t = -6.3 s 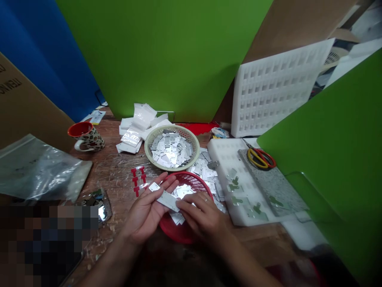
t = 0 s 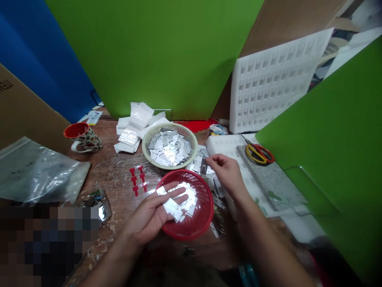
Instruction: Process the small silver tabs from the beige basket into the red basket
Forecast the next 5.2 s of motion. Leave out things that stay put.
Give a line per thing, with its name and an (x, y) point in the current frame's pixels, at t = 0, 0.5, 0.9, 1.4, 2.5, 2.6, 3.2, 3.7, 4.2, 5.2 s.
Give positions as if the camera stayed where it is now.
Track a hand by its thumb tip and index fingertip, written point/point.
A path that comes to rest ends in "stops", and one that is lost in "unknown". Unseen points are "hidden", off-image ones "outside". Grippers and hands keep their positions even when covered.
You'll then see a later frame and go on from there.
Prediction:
handful of silver tabs: (171, 205) (167, 200) (165, 198) (169, 196) (166, 203) (167, 202) (166, 201) (173, 191) (179, 194) hidden
small silver tab: hidden hidden hidden hidden (178, 191) (178, 191) (211, 178) hidden hidden hidden
left hand: (171, 193)/(176, 181) (163, 184)/(171, 174) (161, 185)/(169, 174) (163, 181)/(184, 182) (155, 179)/(172, 174) (155, 178)/(172, 174) (154, 180)/(171, 176) (164, 190)/(166, 179) (150, 183)/(149, 174) (155, 184)/(155, 176)
right hand: (205, 160)/(204, 164) (183, 209)/(177, 196) (199, 188)/(193, 185) (171, 202)/(164, 186) (188, 199)/(188, 192) (189, 199)/(188, 191) (208, 181)/(202, 170) (183, 189)/(182, 198) (193, 185)/(190, 185) (156, 151)/(166, 151)

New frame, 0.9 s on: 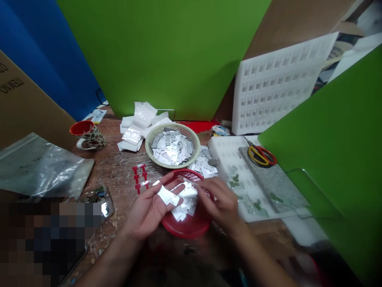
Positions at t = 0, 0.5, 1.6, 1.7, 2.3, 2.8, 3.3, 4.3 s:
handful of silver tabs: (168, 196) (172, 195) (169, 201) (169, 200) (168, 199) (176, 189) (182, 193) hidden
small silver tab: hidden hidden (180, 190) (180, 190) (213, 178) hidden hidden hidden
left hand: (164, 183)/(172, 173) (166, 179)/(186, 181) (158, 177)/(175, 173) (158, 176)/(175, 173) (157, 178)/(174, 175) (166, 188)/(169, 178) (154, 181)/(153, 172) (159, 182)/(159, 175)
right hand: (201, 188)/(196, 184) (174, 200)/(167, 185) (191, 198)/(190, 191) (191, 198)/(190, 190) (210, 181)/(205, 170) (186, 188)/(184, 197) (195, 185)/(193, 185) (159, 150)/(169, 151)

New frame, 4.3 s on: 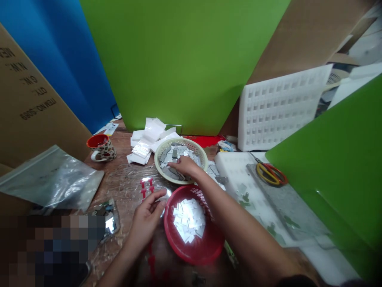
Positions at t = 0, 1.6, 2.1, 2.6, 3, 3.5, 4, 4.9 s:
handful of silver tabs: hidden (199, 182) (191, 240) (190, 250) (190, 238) (183, 241) (183, 242) (186, 236)
small silver tab: hidden hidden hidden hidden hidden (191, 224) (209, 205) hidden
left hand: (169, 198)/(167, 190) (168, 220)/(168, 210) (186, 221)/(194, 213) (188, 232)/(192, 217) (183, 219)/(194, 213) (186, 240)/(181, 213) (188, 234)/(186, 216) (189, 234)/(188, 214)
right hand: (167, 164)/(176, 165) (193, 174)/(193, 174) (189, 241)/(187, 224) (204, 242)/(200, 229) (195, 250)/(199, 246) (200, 229)/(201, 240) (213, 200)/(211, 208) (207, 209)/(210, 209)

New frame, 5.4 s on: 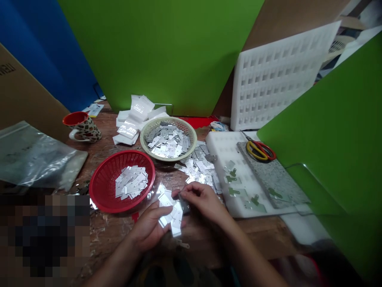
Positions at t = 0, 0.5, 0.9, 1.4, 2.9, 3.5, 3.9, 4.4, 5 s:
handful of silver tabs: (171, 213) (172, 213) (172, 215) (171, 214) (171, 217) (169, 217) (171, 217) (171, 219) (171, 221)
small silver tab: (184, 205) (191, 173) (189, 175) (184, 180) (187, 186) hidden hidden hidden hidden
left hand: (175, 207)/(175, 190) (177, 206)/(178, 198) (178, 206)/(178, 201) (178, 206)/(178, 201) (178, 208)/(179, 202) (175, 202)/(178, 200) (175, 206)/(180, 201) stops
right hand: (182, 191)/(183, 193) (194, 181)/(191, 178) (194, 184)/(191, 181) (189, 194)/(188, 187) (195, 178)/(195, 185) (175, 206)/(176, 203) (186, 186)/(185, 181) (188, 182)/(190, 186) (184, 176)/(184, 175)

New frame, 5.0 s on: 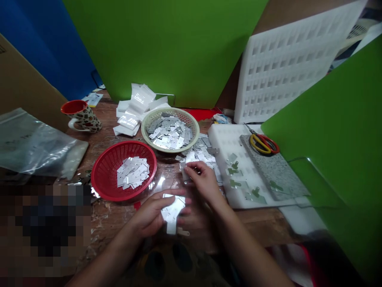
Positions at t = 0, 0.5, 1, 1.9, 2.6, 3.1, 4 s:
handful of silver tabs: (173, 210) (170, 206) (170, 205) (168, 204) (169, 204) (171, 210) (168, 207)
small silver tab: hidden hidden (181, 182) (180, 195) (158, 168) hidden hidden
small silver tab: hidden hidden hidden hidden (169, 193) (171, 196) (176, 188)
left hand: (177, 199)/(183, 193) (167, 185)/(179, 185) (169, 187)/(180, 187) (174, 194)/(177, 185) (162, 181)/(176, 182) (164, 180)/(178, 180) (171, 189)/(171, 187)
right hand: (185, 168)/(185, 166) (182, 199)/(173, 192) (187, 180)/(185, 183) (187, 188)/(184, 182) (170, 162)/(164, 161) (182, 198)/(178, 196) (189, 192)/(186, 184)

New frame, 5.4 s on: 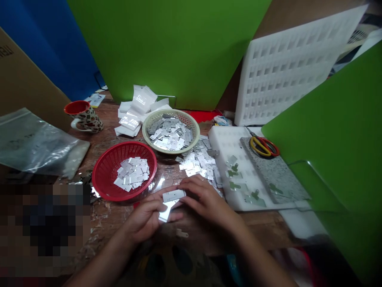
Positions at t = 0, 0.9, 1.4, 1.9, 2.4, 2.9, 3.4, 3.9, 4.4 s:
handful of silver tabs: (167, 210) (169, 205) (170, 200) (171, 192) (178, 190) (178, 187) (134, 174) hidden hidden
small silver tab: (174, 195) (190, 174) (197, 165) hidden hidden hidden hidden hidden hidden
left hand: (169, 207)/(176, 188) (166, 187)/(178, 186) (165, 183)/(179, 184) (169, 185)/(181, 183) (171, 187)/(172, 193) (171, 186)/(172, 191) (170, 188)/(175, 192) (181, 196)/(184, 202) (185, 200)/(188, 205)
right hand: (183, 198)/(176, 189) (178, 199)/(170, 194) (204, 164)/(202, 161) (181, 190)/(174, 189) (187, 184)/(183, 189) (186, 184)/(183, 186) (171, 143)/(166, 140) (160, 139)/(154, 131) (165, 136)/(151, 128)

